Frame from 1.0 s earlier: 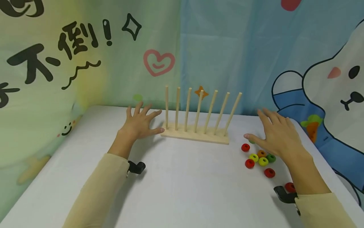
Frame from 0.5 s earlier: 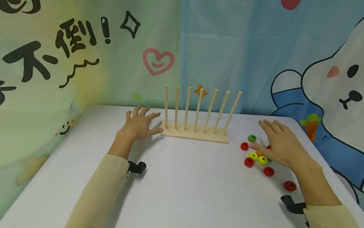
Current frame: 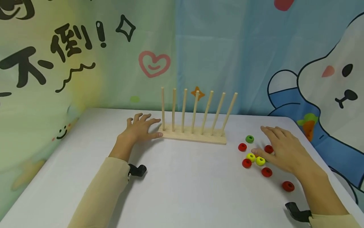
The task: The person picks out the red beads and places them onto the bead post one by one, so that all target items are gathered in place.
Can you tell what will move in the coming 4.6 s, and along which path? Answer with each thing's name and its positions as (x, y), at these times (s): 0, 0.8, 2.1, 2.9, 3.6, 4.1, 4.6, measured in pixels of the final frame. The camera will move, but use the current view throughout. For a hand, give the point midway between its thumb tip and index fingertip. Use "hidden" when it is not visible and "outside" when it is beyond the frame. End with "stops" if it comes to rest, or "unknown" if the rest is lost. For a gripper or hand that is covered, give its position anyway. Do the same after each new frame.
red wooden bead: (288, 186) (288, 186) (288, 186) (288, 186) (280, 177) (276, 169) (266, 160)
right hand: (259, 139) (264, 152) (279, 171) (280, 182) (277, 176) (272, 168) (265, 160)

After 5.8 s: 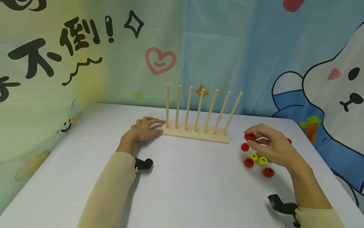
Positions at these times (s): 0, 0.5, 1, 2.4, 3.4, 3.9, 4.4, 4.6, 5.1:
red wooden bead: (250, 137) (244, 131) (234, 126) (211, 116) (195, 107) (188, 101) (178, 100) (175, 99) (171, 87)
right hand: (249, 139) (244, 134) (233, 127) (210, 118) (195, 109) (189, 102) (181, 101) (178, 100) (174, 89)

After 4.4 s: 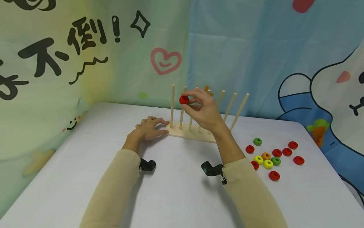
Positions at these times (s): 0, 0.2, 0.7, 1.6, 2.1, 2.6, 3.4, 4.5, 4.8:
red wooden bead: (184, 100) (180, 99) (177, 87) (172, 126) stops
right hand: (186, 102) (183, 101) (180, 90) (176, 87) (178, 99) (184, 112) (215, 130) (243, 143) (251, 147)

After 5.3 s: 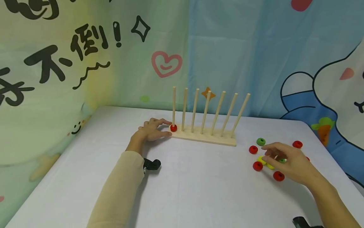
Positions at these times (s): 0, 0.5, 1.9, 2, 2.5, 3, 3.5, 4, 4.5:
red wooden bead: (279, 176) (279, 176) (279, 173) (279, 173) (279, 172) (272, 165) (262, 157) (249, 151) (244, 144)
right hand: (265, 154) (273, 164) (276, 174) (276, 173) (273, 173) (270, 166) (260, 158) (249, 152) (243, 145)

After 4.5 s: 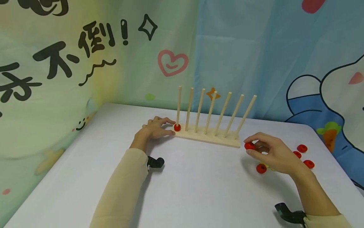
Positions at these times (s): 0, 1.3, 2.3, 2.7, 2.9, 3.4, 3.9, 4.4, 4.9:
red wooden bead: (250, 146) (216, 126) (199, 118) (194, 111) (191, 112) (184, 109) (183, 100) (181, 87) (182, 86)
right hand: (248, 147) (218, 128) (200, 120) (196, 113) (192, 114) (185, 109) (183, 101) (182, 89) (183, 87)

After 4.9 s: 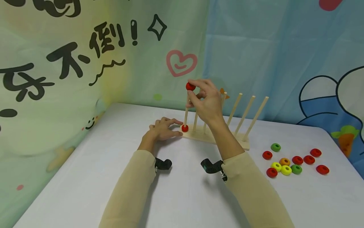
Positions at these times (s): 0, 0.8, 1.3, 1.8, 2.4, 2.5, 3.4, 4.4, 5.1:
red wooden bead: (191, 86) (185, 125) stops
right hand: (192, 88) (192, 89) (199, 99) (203, 111) (208, 120) (211, 122) (237, 130) (259, 146) (268, 156)

